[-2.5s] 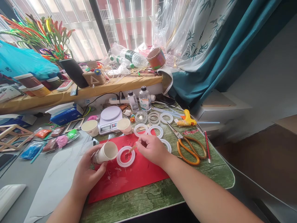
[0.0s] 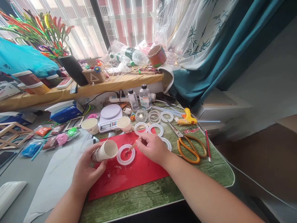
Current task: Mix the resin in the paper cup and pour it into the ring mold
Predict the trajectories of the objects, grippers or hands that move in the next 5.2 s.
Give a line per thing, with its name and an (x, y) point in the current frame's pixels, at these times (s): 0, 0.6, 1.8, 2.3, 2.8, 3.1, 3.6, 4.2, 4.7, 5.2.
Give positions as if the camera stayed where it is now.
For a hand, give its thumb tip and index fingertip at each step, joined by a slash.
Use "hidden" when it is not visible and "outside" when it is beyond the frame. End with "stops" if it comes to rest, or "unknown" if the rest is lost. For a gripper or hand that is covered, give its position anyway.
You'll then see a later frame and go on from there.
wooden stirring stick: (132, 147) (132, 147) (133, 148) (133, 148) (133, 148) (134, 146) (134, 145) stops
right hand: (138, 143)/(143, 148) (138, 143)/(143, 148) (138, 144)/(141, 150) (138, 144)/(142, 150) (138, 144)/(141, 149) (138, 142)/(140, 147) (139, 140)/(141, 145) stops

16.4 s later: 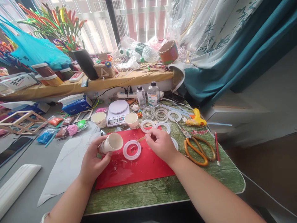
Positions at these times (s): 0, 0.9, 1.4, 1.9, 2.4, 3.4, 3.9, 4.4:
white paper cup: (112, 143) (112, 143) (109, 143) (106, 157) (112, 147) (120, 136) stops
wooden stirring stick: (142, 139) (141, 139) (141, 140) (136, 144) (139, 138) stops
left hand: (110, 150)/(107, 137) (110, 149)/(105, 137) (108, 149)/(101, 137) (109, 163)/(104, 148) (112, 153)/(107, 138) (119, 143)/(118, 131) stops
right hand: (147, 136)/(151, 143) (146, 136)/(151, 143) (147, 136)/(150, 142) (142, 142)/(143, 147) (145, 136)/(146, 141) (146, 135)/(146, 140) stops

